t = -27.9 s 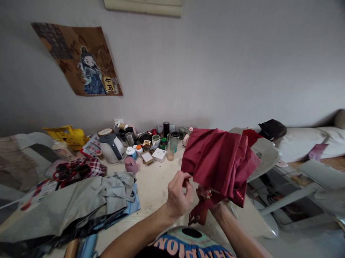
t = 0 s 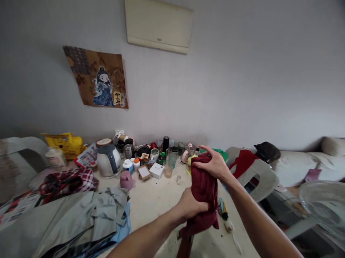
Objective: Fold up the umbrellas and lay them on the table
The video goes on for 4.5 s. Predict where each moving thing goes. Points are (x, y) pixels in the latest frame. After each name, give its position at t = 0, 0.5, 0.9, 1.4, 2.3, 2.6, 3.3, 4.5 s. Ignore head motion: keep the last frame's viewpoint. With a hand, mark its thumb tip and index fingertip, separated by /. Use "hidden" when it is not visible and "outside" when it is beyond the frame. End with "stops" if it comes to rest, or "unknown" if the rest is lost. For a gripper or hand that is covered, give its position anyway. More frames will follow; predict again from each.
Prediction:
maroon folding umbrella: (204, 196) (206, 202) (205, 203) (204, 199) (203, 188) (206, 191) (203, 190) (211, 196)
left hand: (213, 210)/(212, 195) (211, 222)/(214, 201) (208, 231)/(216, 209) (194, 195)/(178, 173) (210, 208)/(210, 212) (209, 214)/(207, 217) (182, 183)/(182, 191) (202, 223)/(192, 199)
right hand: (195, 163)/(197, 148) (202, 163)/(199, 155) (205, 164)/(205, 161) (208, 163)/(211, 161) (214, 162)/(218, 161) (217, 163)/(221, 162) (220, 162)/(224, 161) (236, 168)/(238, 167)

